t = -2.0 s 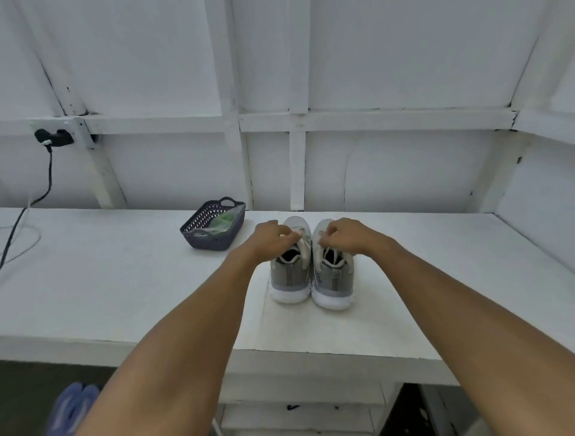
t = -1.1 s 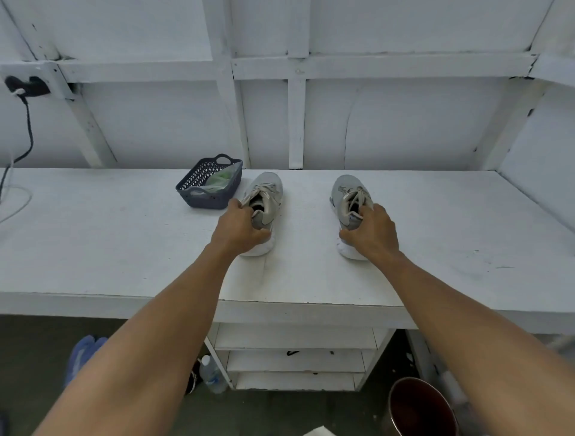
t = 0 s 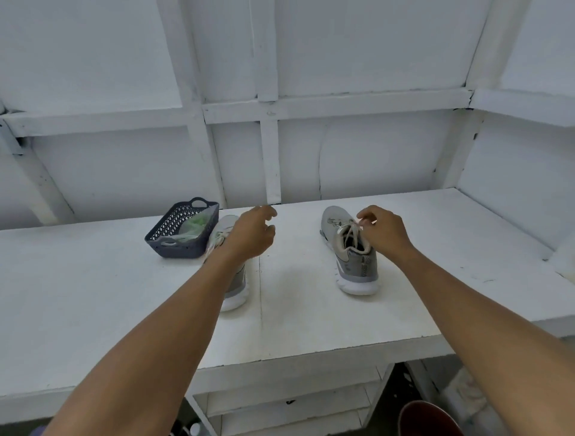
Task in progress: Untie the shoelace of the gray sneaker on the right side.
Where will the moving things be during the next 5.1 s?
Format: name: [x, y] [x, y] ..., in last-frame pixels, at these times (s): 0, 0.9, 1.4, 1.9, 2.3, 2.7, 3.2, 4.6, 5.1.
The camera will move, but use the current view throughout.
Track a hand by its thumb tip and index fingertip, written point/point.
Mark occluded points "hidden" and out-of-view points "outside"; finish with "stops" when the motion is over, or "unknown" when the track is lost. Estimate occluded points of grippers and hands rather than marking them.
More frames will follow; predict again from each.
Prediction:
beige shoelace: [350, 230] [362, 221] [364, 214] [361, 217] [363, 218] [359, 218] [361, 214] [359, 217] [360, 211]
left hand: [269, 226]/[273, 214] [351, 226]/[346, 224] [347, 225]/[348, 222] [343, 219]/[342, 224] [344, 217]/[345, 218] [338, 217]/[342, 214] [344, 211]/[339, 218] [342, 226]/[338, 230] [311, 197]/[312, 200]
right hand: [365, 221]/[357, 219] [363, 226]/[364, 227] [359, 205]/[357, 210] [362, 229]/[366, 233] [373, 235]/[363, 230] [357, 229]/[350, 225] [359, 228]/[363, 227] [358, 221]/[362, 228] [382, 190]/[379, 198]

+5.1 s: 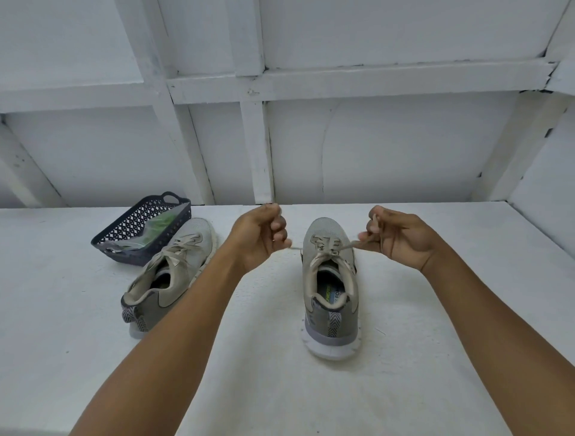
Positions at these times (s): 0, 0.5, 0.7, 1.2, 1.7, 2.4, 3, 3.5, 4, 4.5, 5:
beige shoelace: [328, 249] [330, 250] [330, 248] [329, 254] [330, 249] [333, 228] [329, 250] [330, 249] [331, 250] [335, 248] [329, 251]
left hand: [281, 210]/[278, 216] [300, 234]/[303, 243] [297, 204]/[310, 215] [321, 256]/[322, 254] [315, 247]/[314, 251] [296, 204]/[302, 205] [284, 242]/[276, 237] [322, 267]/[321, 237] [322, 262]/[303, 244] [324, 254]/[310, 256] [314, 250]/[311, 262]
right hand: [373, 214]/[372, 221] [348, 237]/[353, 247] [347, 224]/[345, 242] [335, 257]/[338, 254] [349, 256]/[349, 255] [360, 204]/[359, 204] [371, 234]/[387, 238] [341, 269]/[347, 254] [338, 268]/[329, 255] [346, 240]/[350, 243] [328, 258]/[327, 257]

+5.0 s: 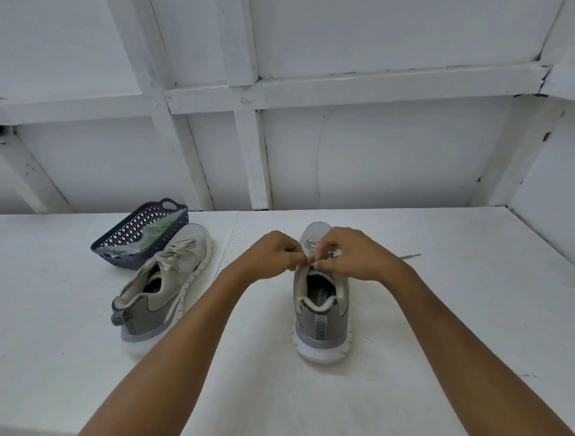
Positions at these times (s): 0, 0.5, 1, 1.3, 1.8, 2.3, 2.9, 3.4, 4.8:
beige shoelace: [316, 257] [324, 251] [320, 253] [326, 254] [326, 253] [326, 251] [331, 261] [321, 250] [319, 250]
left hand: [302, 256]/[300, 267] [298, 257]/[296, 269] [297, 259]/[295, 270] [299, 260]/[296, 268] [316, 256]/[317, 251] [317, 244]/[313, 245] [324, 253]/[329, 249] [322, 232]/[324, 236] [310, 254]/[291, 264]
right hand: [315, 263]/[314, 263] [349, 214]/[350, 215] [312, 239]/[317, 240] [340, 213]/[345, 219] [327, 265]/[346, 273] [338, 264]/[344, 276] [342, 264]/[340, 276] [342, 265]/[343, 278] [330, 257]/[345, 271]

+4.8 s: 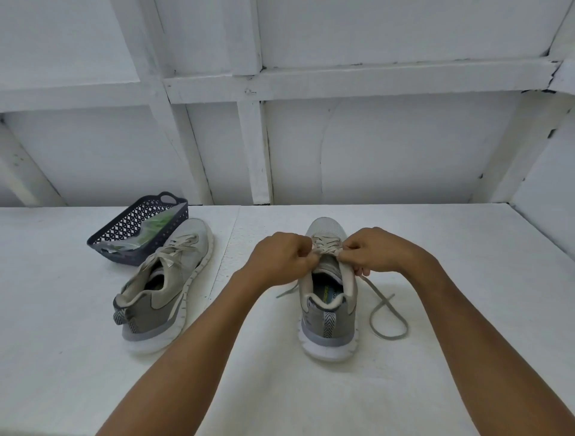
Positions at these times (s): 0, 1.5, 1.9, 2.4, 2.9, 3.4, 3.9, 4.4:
gray sneaker: [328, 290] [325, 292] [324, 292] [327, 293] [319, 294] stops
beige shoelace: [327, 246] [314, 247] [320, 245] [316, 248] [324, 254] [324, 253] [310, 249] [315, 251]
left hand: [318, 251]/[298, 261] [304, 260]/[294, 269] [301, 259]/[292, 269] [305, 259]/[298, 270] [294, 261]/[288, 272] [322, 255]/[317, 245] [288, 235]/[289, 231] [321, 251]/[321, 252]
right hand: [339, 254]/[354, 268] [317, 245]/[319, 247] [321, 218]/[318, 226] [314, 257]/[320, 260] [344, 209]/[349, 220] [325, 255]/[337, 260] [334, 258]/[338, 266] [331, 260]/[332, 266]

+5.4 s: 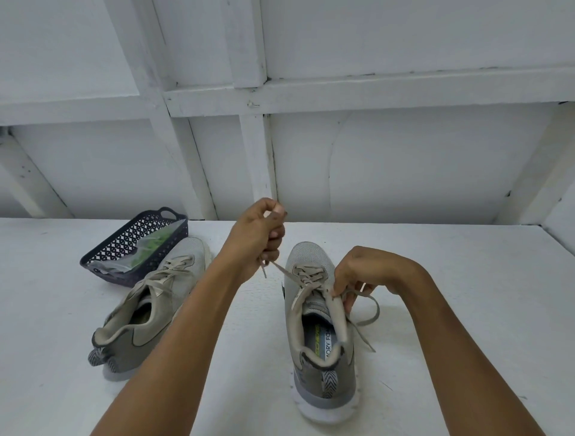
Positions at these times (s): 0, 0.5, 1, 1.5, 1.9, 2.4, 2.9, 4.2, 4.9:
beige shoelace: [308, 281] [315, 276] [315, 277] [299, 280] [320, 280] [306, 278] [318, 283] [327, 281] [317, 278]
left hand: [283, 212]/[283, 218] [316, 284]/[298, 281] [284, 287]/[280, 301] [280, 289]/[278, 302] [289, 286]/[286, 298] [289, 285]/[288, 297] [289, 285]/[288, 297] [323, 286]/[324, 280] [309, 264]/[306, 267]
right hand: [333, 293]/[337, 295] [318, 288]/[333, 280] [347, 291]/[329, 272] [296, 289]/[302, 290] [349, 245]/[360, 269] [308, 284]/[310, 288] [322, 247]/[321, 255] [331, 286]/[343, 298] [327, 287]/[329, 296]

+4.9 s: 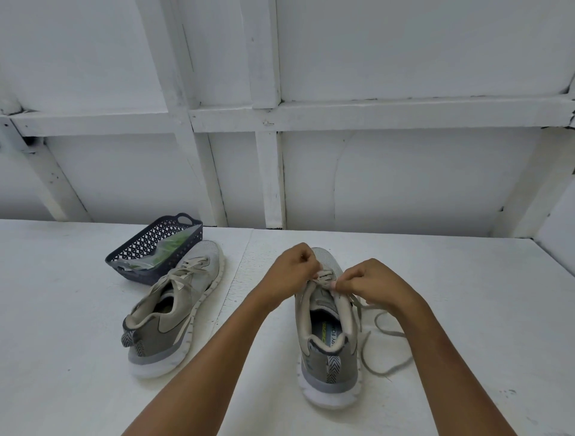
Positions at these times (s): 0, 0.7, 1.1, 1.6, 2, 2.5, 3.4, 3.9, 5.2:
left hand: [317, 265]/[314, 267] [313, 242]/[313, 249] [330, 275]/[330, 277] [313, 242]/[311, 247] [306, 257]/[308, 261] [320, 271]/[302, 280] [294, 281]/[286, 294] [295, 278]/[290, 290] [297, 277]/[292, 289]
right hand: [333, 286]/[334, 293] [334, 283]/[340, 295] [337, 284]/[338, 294] [335, 284]/[340, 293] [347, 284]/[343, 286] [324, 283]/[339, 283] [335, 284]/[324, 277] [328, 266]/[328, 271] [314, 248]/[320, 256]

